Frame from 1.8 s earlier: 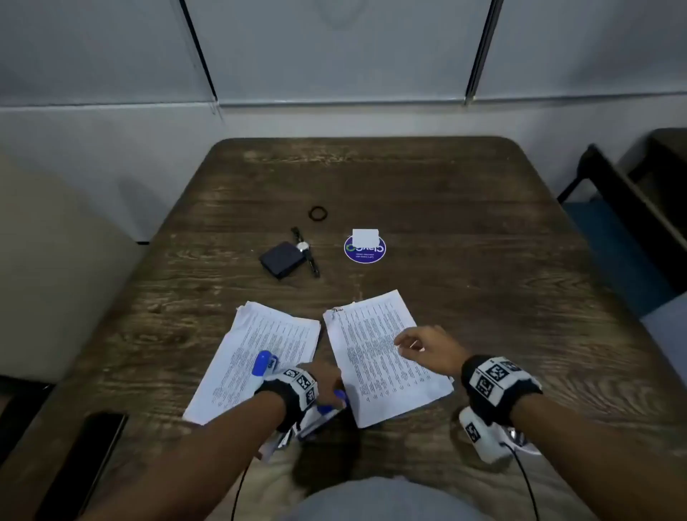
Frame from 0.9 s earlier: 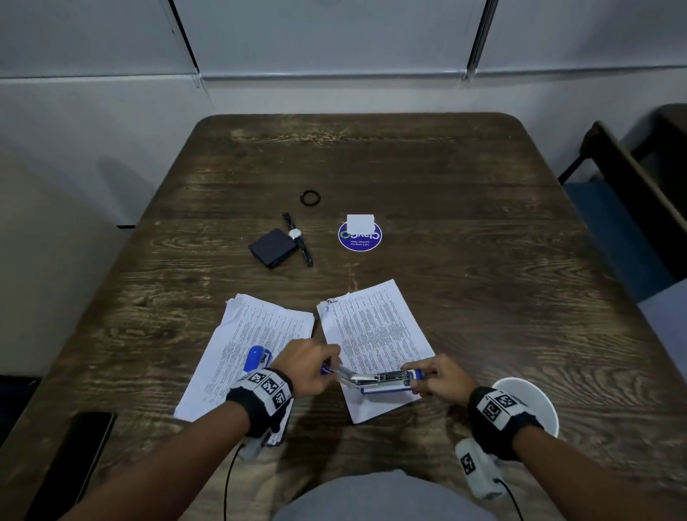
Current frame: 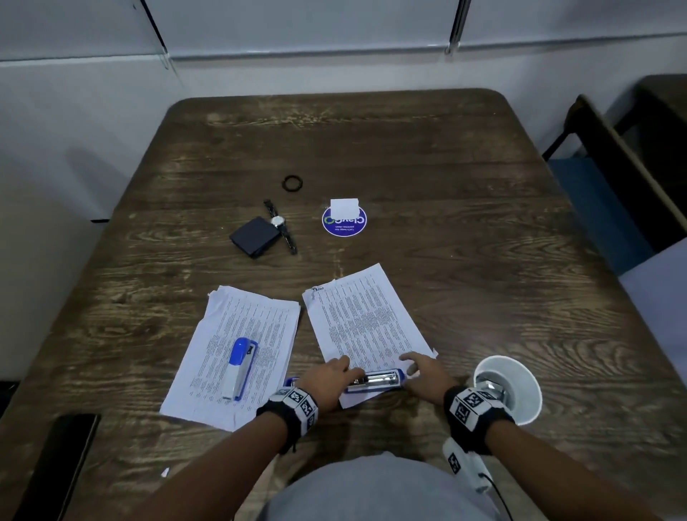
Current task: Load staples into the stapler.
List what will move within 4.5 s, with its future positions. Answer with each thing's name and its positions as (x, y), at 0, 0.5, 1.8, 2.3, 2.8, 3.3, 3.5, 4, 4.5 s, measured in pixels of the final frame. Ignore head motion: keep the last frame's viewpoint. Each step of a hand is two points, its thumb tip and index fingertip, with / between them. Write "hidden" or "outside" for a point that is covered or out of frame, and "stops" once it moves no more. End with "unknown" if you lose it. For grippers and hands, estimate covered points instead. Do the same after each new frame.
strip of staples: hidden hidden (442, 351) (405, 367) (372, 381) (374, 382) (383, 376) (378, 383) hidden
left hand: (339, 387)/(359, 368) (348, 376)/(367, 371) (350, 375)/(366, 369) (343, 387)/(361, 377) (342, 384)/(362, 373) (342, 386)/(362, 374) (340, 386)/(361, 375) (345, 391)/(361, 379) (347, 396)/(360, 381)
right hand: (400, 384)/(397, 363) (506, 380)/(499, 380) (446, 362)/(443, 342) (376, 365)/(379, 380) (384, 384)/(379, 378) (391, 387)/(390, 387) (380, 380)/(378, 374) (377, 385)/(375, 375) (377, 386)/(376, 378)

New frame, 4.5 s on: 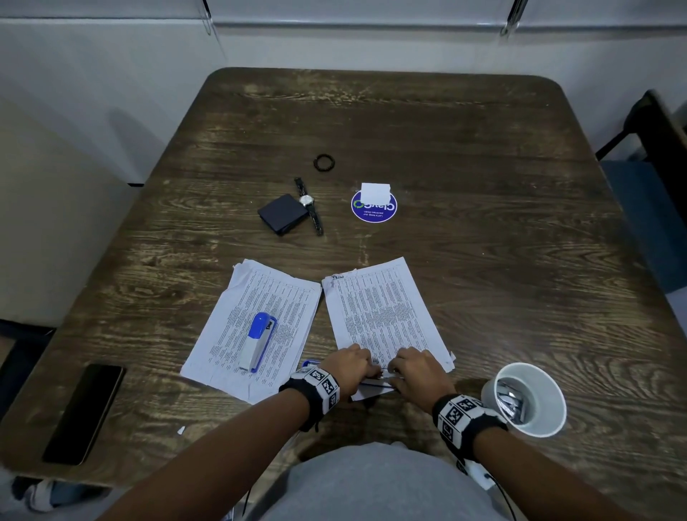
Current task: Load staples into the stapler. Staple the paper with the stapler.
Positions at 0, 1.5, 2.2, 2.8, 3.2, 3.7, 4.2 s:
blue and white stapler: (374, 381) (391, 378) (326, 354) (325, 332) (329, 330) (328, 356) (318, 365)
set of printed paper sheets: (383, 320) (383, 320) (371, 329) (385, 302) (382, 302) (402, 310) (396, 319)
left hand: (360, 382)/(374, 370) (382, 381)/(385, 359) (324, 366)/(325, 344) (342, 292)/(329, 329) (321, 331)/(317, 314) (350, 362)/(328, 354) (336, 308)/(332, 292)
right hand: (392, 377)/(392, 369) (435, 359)/(425, 347) (411, 332)/(407, 321) (431, 314)/(428, 297) (430, 317)/(427, 299) (446, 323)/(441, 308) (435, 335)/(430, 318)

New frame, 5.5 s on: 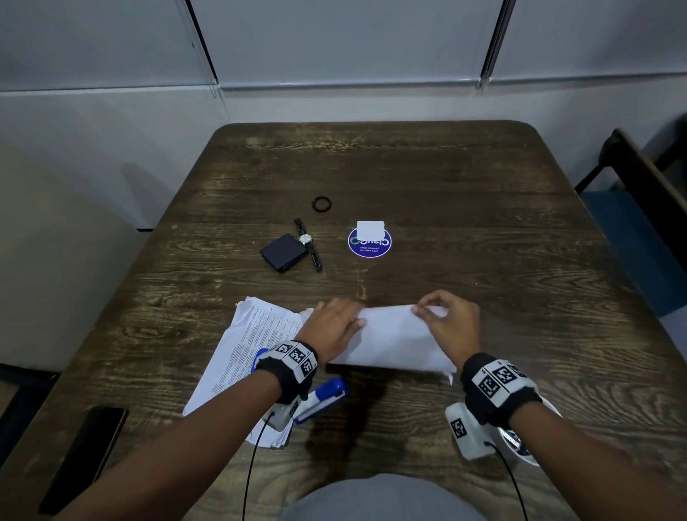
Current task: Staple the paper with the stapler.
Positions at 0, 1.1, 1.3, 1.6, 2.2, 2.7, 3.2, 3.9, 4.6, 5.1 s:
blue and white stapler: (259, 360) (274, 360) (292, 345) (361, 374) (393, 408) (374, 418) (388, 419) (396, 422) (392, 426) (373, 424)
set of printed paper sheets: (393, 338) (402, 292) (405, 309) (405, 333) stops
strip of staples: hidden hidden hidden hidden hidden hidden hidden hidden (468, 374) (400, 419)
left hand: (362, 318)/(361, 311) (274, 371)/(269, 359) (293, 357)/(285, 343) (355, 383)/(356, 362) (375, 405)/(385, 390) (340, 423)/(343, 418) (371, 419)/(378, 405) (380, 424)/(390, 409) (376, 428)/(386, 414) (348, 433)/(359, 412)
right hand: (413, 309)/(418, 309) (437, 301)/(434, 306) (400, 357)/(403, 360) (385, 375)/(385, 356) (418, 419)/(415, 405) (418, 414)/(417, 407) (445, 395)/(433, 386) (505, 418)/(514, 426) (470, 396)/(470, 378) (396, 422)/(396, 416)

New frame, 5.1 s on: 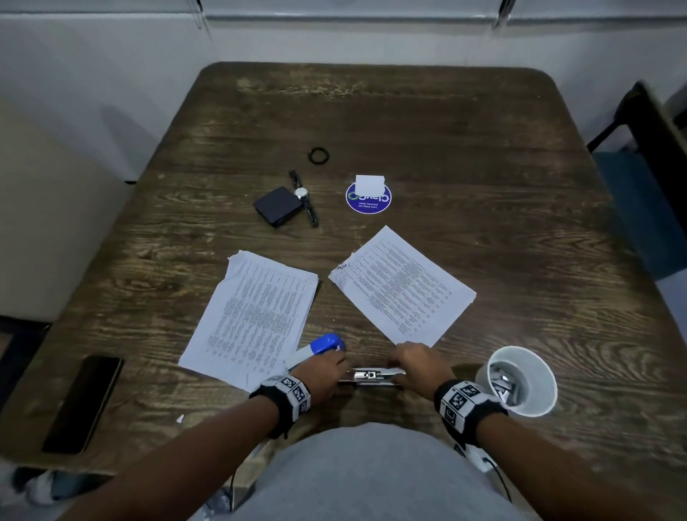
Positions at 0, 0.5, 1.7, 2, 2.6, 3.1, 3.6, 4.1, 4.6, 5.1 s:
blue and white stapler: (367, 376) (363, 378) (364, 377) (363, 377) (363, 376) (358, 375) (359, 376) (368, 378) (394, 381) (363, 349)
left hand: (342, 384)/(354, 364) (331, 374)/(344, 364) (332, 376)/(348, 359) (333, 380)/(348, 360) (331, 366)/(338, 351) (322, 370)/(336, 345) (316, 363)/(333, 349) (334, 367)/(337, 359) (381, 386)/(384, 373) (356, 358)/(355, 345)
right hand: (390, 375)/(390, 369) (390, 376)/(388, 370) (390, 380)/(388, 367) (388, 378)/(389, 368) (387, 377)/(379, 364) (393, 384)/(378, 369) (396, 381)/(380, 367) (395, 389)/(383, 356) (403, 401)/(387, 362) (406, 361)/(407, 341)

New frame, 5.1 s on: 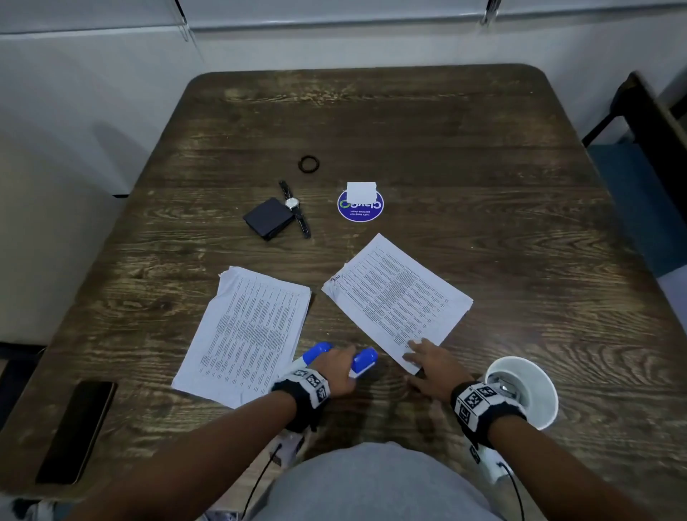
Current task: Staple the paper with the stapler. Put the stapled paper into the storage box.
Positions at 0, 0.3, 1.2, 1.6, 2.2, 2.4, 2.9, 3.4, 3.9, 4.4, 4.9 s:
blue and white stapler: (357, 364) (341, 372) (334, 368) (315, 359) (327, 326) (326, 345) (340, 374) (322, 393) stops
set of printed paper sheets: (397, 301) (401, 340) (391, 343) (402, 312) (388, 311) (397, 315) (400, 311) (391, 332) (358, 317) (371, 327) (365, 328)
left hand: (351, 374)/(350, 360) (331, 379)/(331, 371) (348, 380)/(331, 373) (348, 336)/(344, 354) (315, 322)/(313, 315) (336, 318)/(325, 310) (350, 379)/(334, 368) (328, 320)/(334, 322) (352, 273)/(341, 287) (353, 271)/(346, 286) (347, 274)/(335, 284)
right hand: (402, 375)/(403, 353) (410, 358)/(407, 340) (419, 336)/(417, 336) (433, 302)/(425, 296) (422, 300)/(415, 291) (430, 302)/(425, 294) (432, 302)/(427, 293) (417, 312)/(423, 280) (375, 292)/(378, 292) (379, 290)/(380, 288) (375, 289)/(380, 285)

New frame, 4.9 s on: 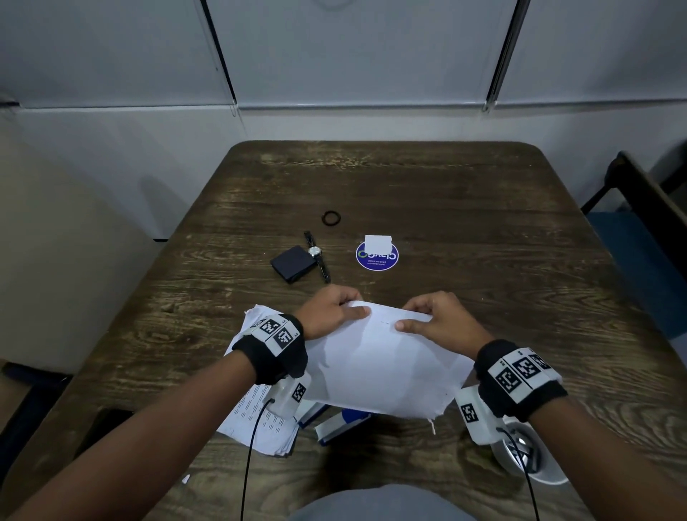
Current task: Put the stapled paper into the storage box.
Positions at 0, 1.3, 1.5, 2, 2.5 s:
set of printed paper sheets: (384, 362) outside outside outside outside
left hand: (370, 310)/(359, 319) outside outside outside outside
right hand: (395, 325)/(399, 322) outside outside/(85, 520) outside outside/(129, 517)

